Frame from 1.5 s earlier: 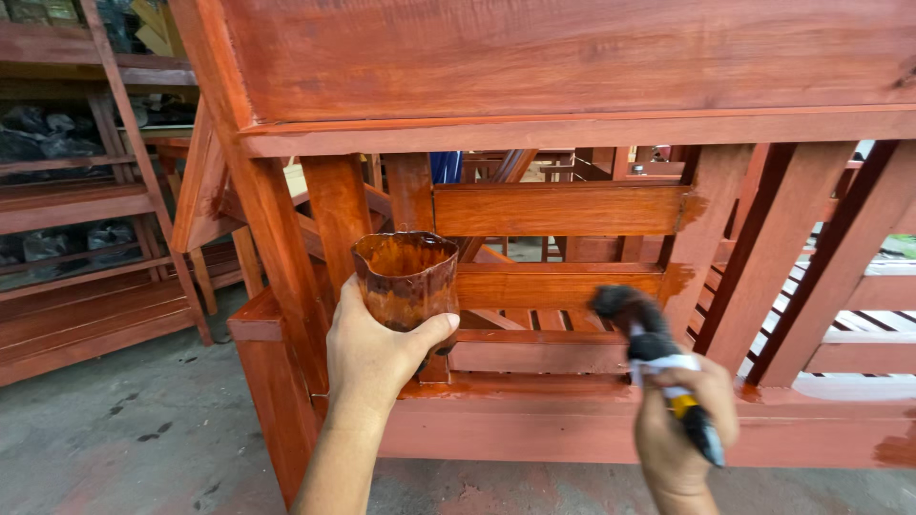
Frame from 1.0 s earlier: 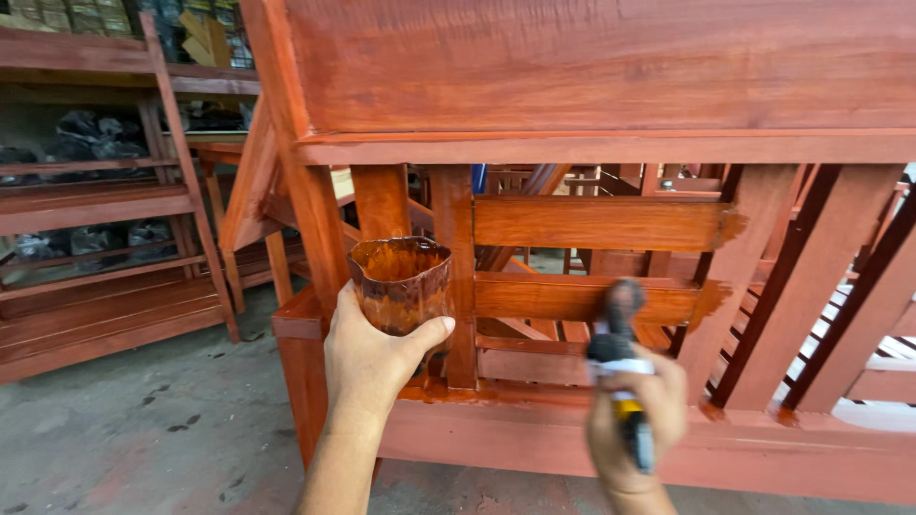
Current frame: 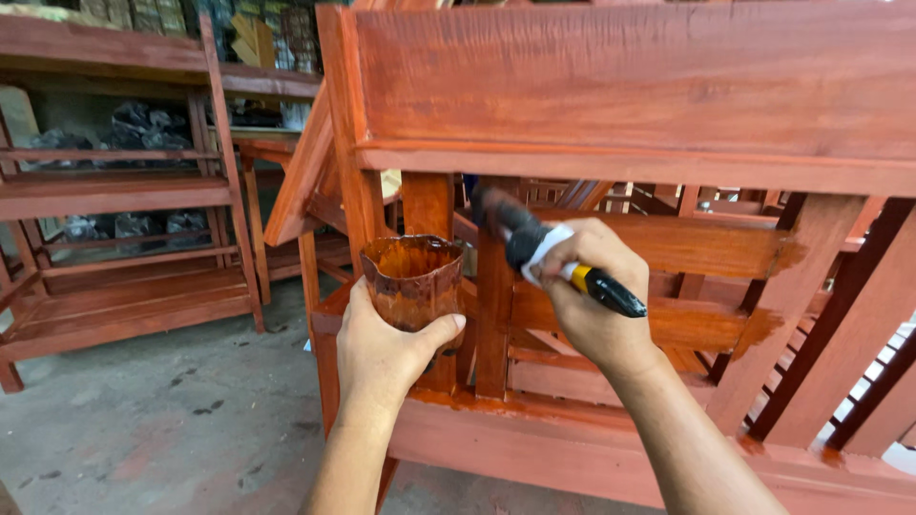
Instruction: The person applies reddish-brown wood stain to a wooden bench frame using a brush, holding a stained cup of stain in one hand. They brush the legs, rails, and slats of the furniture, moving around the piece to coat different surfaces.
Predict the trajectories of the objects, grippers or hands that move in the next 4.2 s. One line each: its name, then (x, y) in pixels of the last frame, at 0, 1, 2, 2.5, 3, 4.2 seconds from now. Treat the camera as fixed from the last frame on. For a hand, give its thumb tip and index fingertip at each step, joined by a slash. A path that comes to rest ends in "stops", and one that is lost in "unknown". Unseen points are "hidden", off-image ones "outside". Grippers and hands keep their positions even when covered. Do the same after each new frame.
brown-stained plastic cup: (414, 283) (447, 328) (507, 391) (541, 381) (487, 349) (513, 354)
black and yellow paintbrush: (550, 253) (578, 291) (555, 404) (646, 368) (676, 440) (772, 498)
left hand: (457, 320)/(385, 277) (487, 371)/(417, 319) (533, 457)/(476, 355) (557, 434)/(519, 356) (520, 398)/(456, 332) (555, 401)/(485, 335)
right hand: (548, 277)/(553, 275) (572, 310)/(581, 307) (573, 426)/(564, 416) (637, 391)/(660, 386) (678, 454)/(707, 448) (755, 503)/outside

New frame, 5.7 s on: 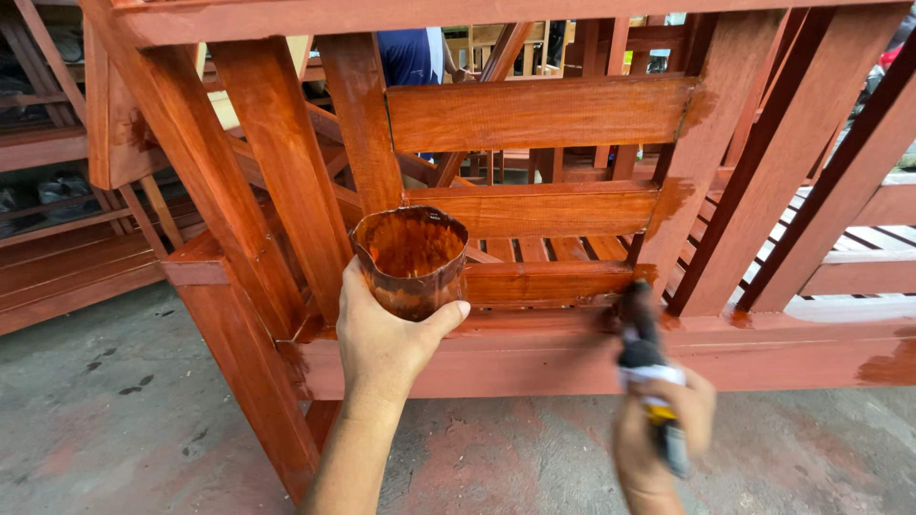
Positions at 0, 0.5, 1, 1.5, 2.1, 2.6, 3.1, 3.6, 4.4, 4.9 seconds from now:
brown-stained plastic cup: (411, 262) (398, 259) (347, 261) (331, 259) (340, 256) (339, 255) (322, 238) (336, 240) (363, 226) (363, 233)
black and yellow paintbrush: (648, 372) (614, 371) (439, 366) (520, 370) (505, 341) (493, 337) (495, 283) (472, 265) (578, 282) (590, 280)
left hand: (462, 305)/(381, 249) (452, 301)/(371, 249) (400, 300)/(313, 251) (391, 296)/(301, 248) (398, 297)/(307, 247) (393, 294)/(302, 243) (384, 281)/(279, 225) (395, 283)/(294, 227) (426, 271)/(331, 212) (421, 275)/(332, 219)
right hand: (624, 370)/(636, 384) (601, 371)/(611, 382) (435, 380)/(438, 383) (514, 370)/(530, 372) (516, 336)/(528, 331) (499, 340)/(517, 334) (502, 282)/(517, 278) (473, 265)/(483, 263) (581, 302)/(563, 285) (592, 295)/(581, 291)

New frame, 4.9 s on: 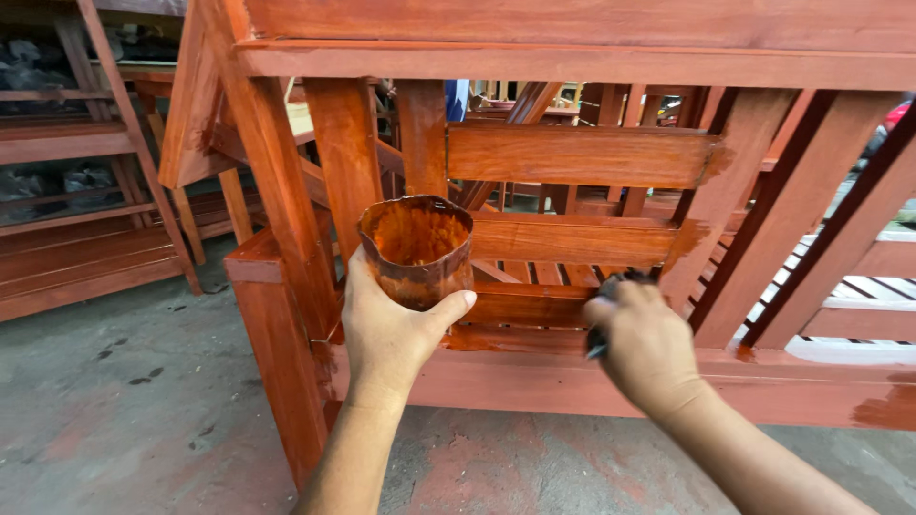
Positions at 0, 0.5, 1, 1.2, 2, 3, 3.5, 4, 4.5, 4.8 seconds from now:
brown-stained plastic cup: (417, 250) (405, 254) (416, 255) (405, 252) (428, 255) (410, 251) (467, 255) (544, 263) (615, 234) (610, 225)
black and yellow paintbrush: (608, 308) (523, 312) (610, 313) (638, 332) (621, 369) (461, 361) (659, 373) (712, 371) (727, 300) (777, 230)
left hand: (467, 291)/(389, 236) (456, 296)/(376, 243) (466, 295)/(389, 241) (458, 290)/(382, 239) (478, 293)/(405, 243) (458, 290)/(386, 241) (510, 296)/(444, 241) (583, 310)/(513, 245) (656, 282)/(576, 220) (661, 272)/(565, 203)
right hand: (610, 322)/(599, 318) (540, 329)/(527, 326) (623, 328)/(607, 319) (640, 353)/(636, 343) (630, 396)/(611, 384) (483, 387)/(466, 380) (675, 397)/(666, 389) (729, 389)/(730, 386) (740, 315)/(745, 309) (786, 251)/(796, 241)

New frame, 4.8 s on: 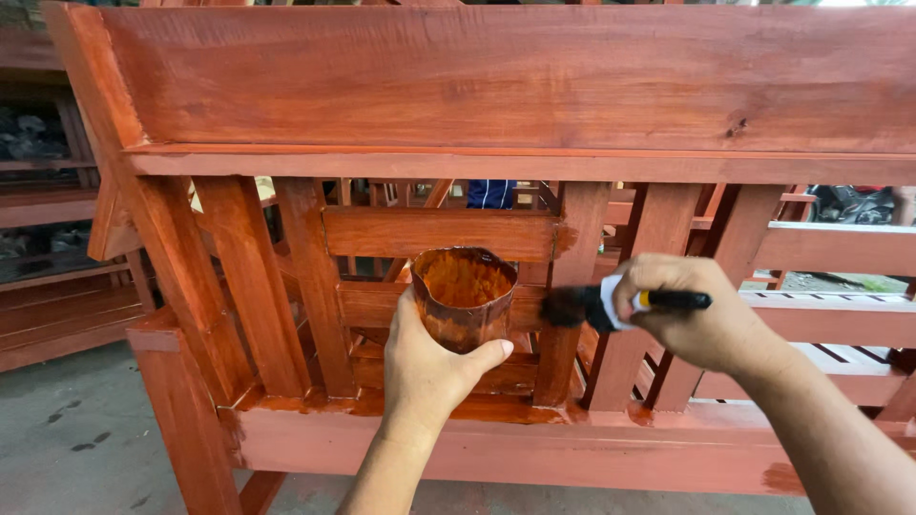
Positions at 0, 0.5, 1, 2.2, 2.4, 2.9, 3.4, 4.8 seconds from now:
brown-stained plastic cup: (464, 298) (490, 285) (490, 301) (470, 261) (481, 257) (505, 286) (504, 302) (520, 304)
black and yellow paintbrush: (615, 302) (637, 307) (595, 424) (668, 292) (655, 262) (613, 398) (612, 428) (572, 408)
left hand: (505, 343)/(428, 276) (537, 336)/(454, 273) (530, 353)/(444, 285) (518, 302)/(427, 245) (530, 301)/(445, 248) (551, 331)/(466, 274) (551, 348)/(473, 290) (564, 351)/(486, 297)
right hand: (628, 321)/(627, 313) (655, 338)/(648, 338) (613, 438)/(607, 440) (665, 322)/(673, 313) (658, 294)/(659, 291) (627, 425)/(626, 426) (630, 442)/(626, 443) (595, 414)/(580, 407)

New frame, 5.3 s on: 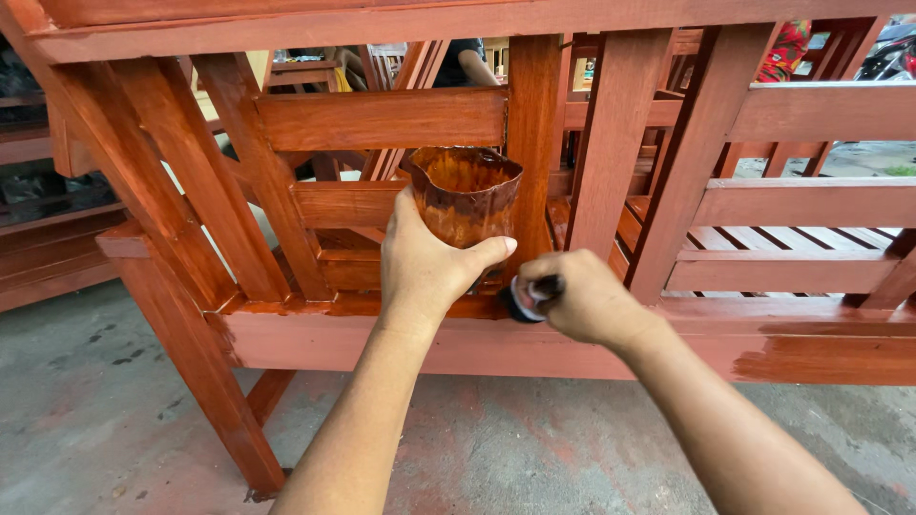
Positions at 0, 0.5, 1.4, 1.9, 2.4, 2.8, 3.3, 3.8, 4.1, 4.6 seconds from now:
brown-stained plastic cup: (467, 197) (454, 202) (453, 205) (454, 208) (453, 184) (445, 166) (402, 193) (364, 224) (250, 229) (152, 242)
black and yellow paintbrush: (527, 296) (501, 307) (615, 297) (566, 294) (586, 238) (610, 112) (589, 247) (512, 270) (401, 262) (271, 273)
left hand: (507, 245)/(426, 192) (494, 248)/(416, 199) (494, 249)/(421, 203) (494, 249)/(418, 201) (492, 229)/(402, 168) (485, 212)/(396, 157) (446, 233)/(368, 188) (402, 261)/(329, 215) (298, 266)/(221, 225) (207, 273)/(120, 242)
right hand: (545, 300)/(531, 294) (513, 311)/(499, 314) (601, 299)/(618, 294) (559, 294)/(569, 289) (571, 242)/(586, 248) (593, 130)/(607, 129) (578, 248)/(595, 255) (501, 279)/(502, 283) (390, 274)/(386, 273) (276, 291)/(266, 288)

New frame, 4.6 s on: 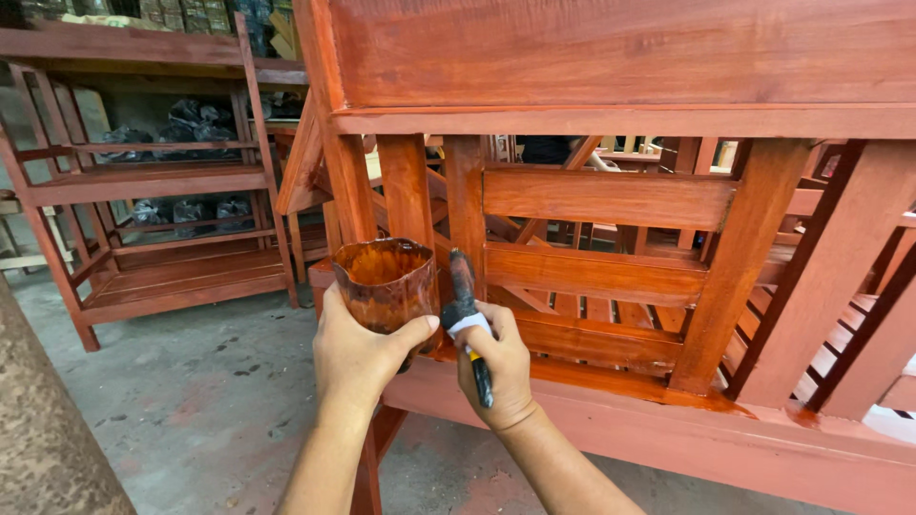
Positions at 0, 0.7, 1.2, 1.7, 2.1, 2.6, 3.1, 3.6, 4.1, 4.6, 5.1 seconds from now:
brown-stained plastic cup: (388, 285) (541, 278) (514, 267) (419, 250) (381, 249) (477, 254) (476, 263) (397, 275) (372, 266) (395, 274) (405, 266)
black and yellow paintbrush: (467, 325) (748, 374) (673, 354) (648, 248) (478, 240) (644, 275) (765, 293) (491, 269) (474, 220) (476, 393) (524, 276)
left hand: (431, 319)/(359, 281) (588, 323)/(502, 268) (557, 309)/(474, 260) (462, 286)/(385, 244) (429, 279)/(354, 246) (521, 293)/(439, 248) (524, 301)/(443, 255) (443, 310)/(366, 270) (418, 300)/(342, 263) (437, 308)/(362, 268) (447, 300)/(369, 260)
right hand: (466, 341)/(464, 338) (724, 381)/(744, 389) (660, 362)/(672, 369) (627, 261)/(625, 255) (474, 261)/(468, 252) (626, 287)/(645, 290) (727, 298)/(745, 308) (486, 289)/(482, 270) (477, 243)/(472, 241) (479, 414)/(473, 413) (533, 298)/(520, 292)

